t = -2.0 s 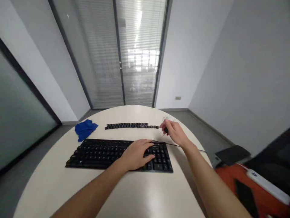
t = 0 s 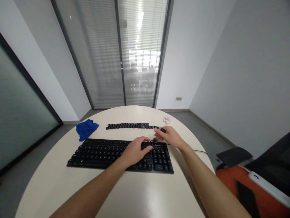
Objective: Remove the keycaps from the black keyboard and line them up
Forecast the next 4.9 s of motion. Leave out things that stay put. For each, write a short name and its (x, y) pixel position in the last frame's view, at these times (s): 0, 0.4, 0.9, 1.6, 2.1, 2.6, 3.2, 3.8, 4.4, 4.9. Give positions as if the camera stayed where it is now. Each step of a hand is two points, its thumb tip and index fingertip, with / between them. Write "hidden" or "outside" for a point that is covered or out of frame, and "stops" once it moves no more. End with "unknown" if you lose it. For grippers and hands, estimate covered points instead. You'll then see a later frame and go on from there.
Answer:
wire keycap puller with black handle: (163, 130) (158, 132) (157, 132) (156, 132) (156, 133) (157, 136) (169, 126) (168, 127) (169, 127) (167, 129)
black keycap: (155, 140) (149, 141) (148, 140) (148, 141) (146, 139) (146, 139) (159, 125) (162, 128) stops
left hand: (151, 147)/(150, 141) (149, 144)/(149, 140) (147, 142)/(149, 140) (148, 144)/(151, 141) (146, 141)/(146, 138) (147, 142)/(145, 139) (148, 145)/(148, 140) (147, 147)/(149, 143) (154, 154)/(155, 146) (155, 156)/(158, 147)
right hand: (154, 130)/(156, 137) (149, 131)/(150, 138) (148, 134)/(149, 137) (147, 133)/(149, 136) (152, 129)/(149, 135) (149, 140)/(146, 137) (161, 127)/(160, 125) (163, 130)/(163, 128) (163, 128)/(164, 124) (167, 121)/(162, 130)

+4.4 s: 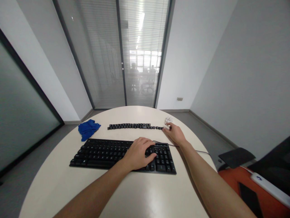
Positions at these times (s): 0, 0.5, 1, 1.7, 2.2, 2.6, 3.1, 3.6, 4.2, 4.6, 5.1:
wire keycap puller with black handle: (170, 127) (169, 130) (165, 132) (168, 138) (169, 136) (171, 134) (158, 136) (159, 133) (156, 134) (155, 134) (157, 132)
black keycap: hidden hidden hidden hidden hidden (167, 147) (150, 142) (148, 139) stops
left hand: (155, 154)/(157, 146) (157, 157)/(159, 148) (155, 156)/(158, 147) (155, 156)/(156, 147) (155, 156)/(157, 146) (155, 156)/(156, 146) (150, 145)/(151, 141) (147, 142)/(148, 138) (147, 142)/(147, 138) (146, 143)/(146, 137) (146, 141)/(149, 137)
right hand: (164, 129)/(166, 125) (168, 121)/(163, 130) (160, 131)/(164, 139) (160, 143)/(164, 148) (164, 143)/(168, 147) (164, 139)/(168, 145) (151, 138)/(150, 141) (152, 134)/(149, 138) (150, 135)/(146, 136) (149, 135)/(147, 140) (150, 133)/(148, 139)

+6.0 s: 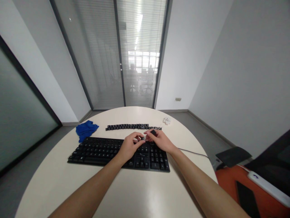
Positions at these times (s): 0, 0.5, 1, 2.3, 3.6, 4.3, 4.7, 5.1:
black keyboard: (119, 154) (119, 154) (119, 154) (120, 154) (160, 158) (163, 156) stops
wire keycap puller with black handle: (154, 133) (153, 137) (163, 128) (168, 126) (179, 149) (126, 136) (122, 137) (123, 141)
black keycap: (142, 139) (143, 139) (154, 126) (163, 129) stops
left hand: (144, 141)/(144, 138) (145, 142)/(141, 137) (146, 143)/(143, 135) (144, 146)/(147, 143) (123, 142)/(126, 139) (115, 139)/(118, 138) (119, 139)/(123, 130) (120, 141)/(122, 140)
right hand: (147, 132)/(144, 135) (146, 140)/(143, 137) (156, 129)/(154, 126) (166, 127)/(165, 124) (175, 150)/(170, 145) (120, 142)/(123, 143) (118, 147)/(121, 148) (117, 151)/(119, 151)

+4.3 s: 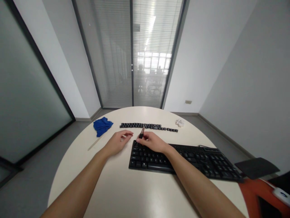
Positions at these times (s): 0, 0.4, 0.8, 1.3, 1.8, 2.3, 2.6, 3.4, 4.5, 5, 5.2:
wire keycap puller with black handle: (141, 134) (138, 135) (139, 139) (140, 142) (139, 140) (139, 141) (141, 143) (138, 139) (144, 132) stops
black keycap: hidden hidden hidden (130, 139) (131, 141) hidden hidden hidden (134, 138) (120, 130) (120, 130)
left hand: (131, 137)/(133, 136) (136, 137)/(139, 129) (137, 139)/(138, 138) (130, 137)/(129, 135) (132, 140)/(126, 138) (136, 143)/(132, 141) (139, 143)/(137, 141) (133, 148)/(133, 147) (133, 140)/(133, 138) (119, 132)/(120, 130) (118, 132)/(119, 131)
right hand: (136, 140)/(138, 142) (134, 145)/(136, 146) (134, 148)/(135, 148) (135, 144)/(132, 144) (135, 139)/(134, 144) (135, 140)/(135, 145) (137, 148)/(137, 148) (134, 145)/(135, 146) (139, 135)/(139, 138) stops

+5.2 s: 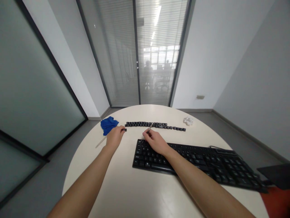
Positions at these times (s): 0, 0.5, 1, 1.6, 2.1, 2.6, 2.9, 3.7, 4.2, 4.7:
wire keycap puller with black handle: (148, 131) (148, 131) (148, 131) (148, 137) (151, 141) (151, 138) (150, 139) (148, 141) (150, 139) (153, 135)
left hand: (124, 131)/(125, 130) (124, 130)/(126, 128) (124, 129)/(124, 126) (135, 136)/(135, 128) (141, 146)/(144, 143) (140, 148)/(143, 143) (139, 148)/(143, 143) (140, 148)/(143, 146) (144, 151)/(144, 147) (146, 148)/(147, 142)
right hand: (144, 133)/(144, 137) (143, 133)/(144, 137) (143, 133)/(144, 137) (144, 142)/(145, 145) (147, 144)/(146, 145) (149, 140)/(148, 146) (148, 140)/(148, 146) (146, 144)/(143, 144) (148, 141)/(146, 142) (151, 136)/(148, 138)

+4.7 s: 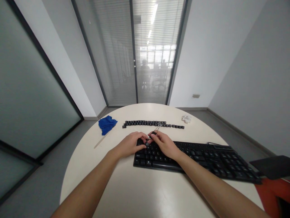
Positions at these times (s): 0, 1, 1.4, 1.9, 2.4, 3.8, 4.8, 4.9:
black keycap: (147, 144) (133, 126) (127, 126) stops
left hand: (146, 147)/(148, 141) (133, 127)/(133, 124) (132, 126)/(132, 123) (129, 127)/(130, 125) stops

